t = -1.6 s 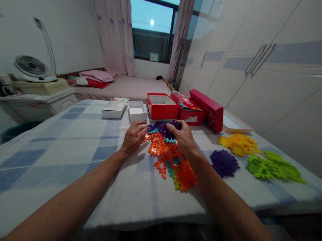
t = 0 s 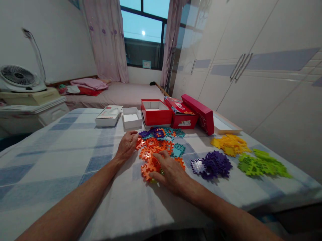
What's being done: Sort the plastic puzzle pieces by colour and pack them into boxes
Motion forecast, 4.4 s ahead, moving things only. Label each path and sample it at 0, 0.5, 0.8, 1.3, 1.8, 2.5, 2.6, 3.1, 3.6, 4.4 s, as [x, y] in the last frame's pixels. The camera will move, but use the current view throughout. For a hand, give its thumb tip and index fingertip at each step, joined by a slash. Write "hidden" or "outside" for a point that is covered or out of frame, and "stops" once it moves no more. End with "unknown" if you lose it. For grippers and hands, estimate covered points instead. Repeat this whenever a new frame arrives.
bunch of purple puzzle pieces: [150, 134] [150, 134] [150, 134] [147, 135] [147, 135] [146, 132] [145, 132] [225, 147] [235, 178] [239, 184]
left hand: [137, 134]/[141, 137] [142, 139]/[146, 136] [141, 139]/[143, 141] [140, 142]/[141, 142] [140, 141]/[141, 135] [140, 139]/[142, 132] [140, 138]/[142, 131] [139, 136]/[139, 131] [138, 137]/[138, 134] [138, 138]/[142, 137]
right hand: [152, 173]/[153, 158] [158, 134]/[161, 131] [158, 142]/[157, 140] [154, 129]/[154, 129] [151, 132]/[155, 128] [149, 128]/[150, 131] [145, 129]/[146, 131] [229, 143]/[224, 136] [236, 169]/[233, 162] [170, 200]/[161, 176]

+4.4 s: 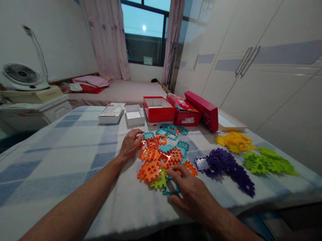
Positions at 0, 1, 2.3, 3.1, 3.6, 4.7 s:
lime green puzzle piece: [159, 179] [144, 168] [271, 154] hidden hidden hidden
teal arch-window puzzle piece: [171, 187] hidden [151, 171] stops
right hand: [174, 197]/[165, 174] [141, 175]/[144, 164] [279, 152]/[277, 150] [202, 140]/[198, 137] [177, 132]/[174, 127] [175, 130]/[175, 128]

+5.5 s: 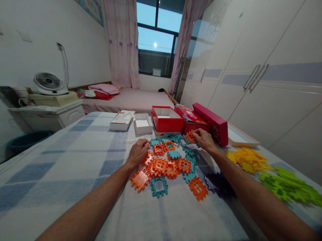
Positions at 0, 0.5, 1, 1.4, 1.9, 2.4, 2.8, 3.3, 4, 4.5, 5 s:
small orange puzzle piece: [191, 137] [190, 138] [166, 141] [157, 146] [150, 151] hidden hidden hidden hidden hidden hidden
small purple puzzle piece: hidden hidden hidden hidden hidden hidden hidden hidden [175, 137] [234, 167] hidden
left hand: [148, 143]/[151, 145] [148, 143]/[151, 144] [160, 148]/[160, 138] [157, 144]/[159, 139] [152, 142]/[154, 147] [147, 139]/[151, 144] stops
right hand: [193, 133]/[193, 134] [192, 133]/[193, 137] [168, 136]/[170, 141] [159, 137]/[161, 142] [183, 139]/[182, 137] [181, 142]/[179, 139] [173, 138]/[172, 135] [179, 135]/[177, 136] [179, 138]/[177, 139] [239, 173]/[237, 173] [211, 178]/[206, 172]

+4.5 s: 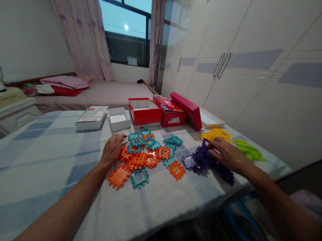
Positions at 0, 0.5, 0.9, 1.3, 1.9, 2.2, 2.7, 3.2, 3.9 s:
orange window puzzle piece: [164, 153] [164, 153] [163, 152] [170, 131] [167, 133] [167, 133] [167, 133] [167, 133] hidden
orange window puzzle piece: [177, 170] [177, 170] [177, 170] [177, 170] [177, 170] [175, 169] [175, 140] [168, 138] [168, 138]
orange arch-window puzzle piece: hidden [152, 160] [152, 160] [152, 160] [152, 160] [152, 160] [152, 160] [152, 160] [146, 165]
right hand: [209, 149]/[208, 150] [187, 159]/[183, 155] [163, 158]/[162, 148] [170, 134]/[170, 130] [161, 145]/[162, 138] [169, 171]/[173, 158] [172, 143]/[171, 133] [153, 165]/[152, 151] [152, 167]/[145, 151]

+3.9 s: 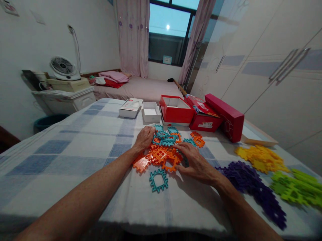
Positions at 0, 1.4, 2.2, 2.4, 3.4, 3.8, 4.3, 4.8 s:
orange arch-window puzzle piece: [171, 163] [200, 138] [200, 138] [200, 138] hidden hidden hidden hidden
orange square puzzle piece: hidden [175, 158] [174, 155] [175, 150] [201, 136] [201, 136] hidden hidden
small orange puzzle piece: hidden hidden hidden hidden hidden [176, 137] [176, 133] [192, 133]
right hand: [177, 166]/[172, 148] [174, 165]/[174, 154] [171, 162]/[171, 152] [178, 151]/[176, 152] [190, 146]/[189, 141] [182, 143]/[181, 139] [180, 134]/[180, 135] [188, 131]/[186, 131]

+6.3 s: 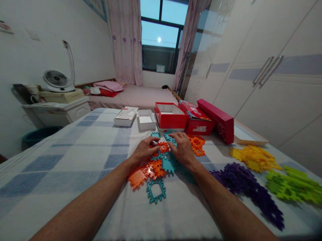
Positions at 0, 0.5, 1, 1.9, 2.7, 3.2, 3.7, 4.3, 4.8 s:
orange frame puzzle pieces: [163, 147] [162, 146] [166, 147] [174, 138] [200, 135] [196, 141] stops
bunch of teal puzzle pieces: [187, 166] [187, 166] [187, 166] [187, 166] [187, 166] [187, 166] [179, 154] [171, 147] [172, 142]
left hand: [160, 147]/[160, 141] [159, 146]/[161, 141] [157, 141]/[159, 137] [161, 143]/[163, 140] [152, 137]/[155, 136] [152, 137]/[154, 139] [152, 137]/[155, 140] [150, 136]/[154, 138] [149, 134]/[153, 136]
right hand: [170, 141]/[169, 136] [163, 149]/[165, 143] [170, 145]/[169, 143] [176, 134]/[176, 132] [204, 132]/[202, 126] [200, 142]/[204, 130] [182, 163]/[178, 150] [176, 149]/[174, 142] [153, 158]/[153, 147]

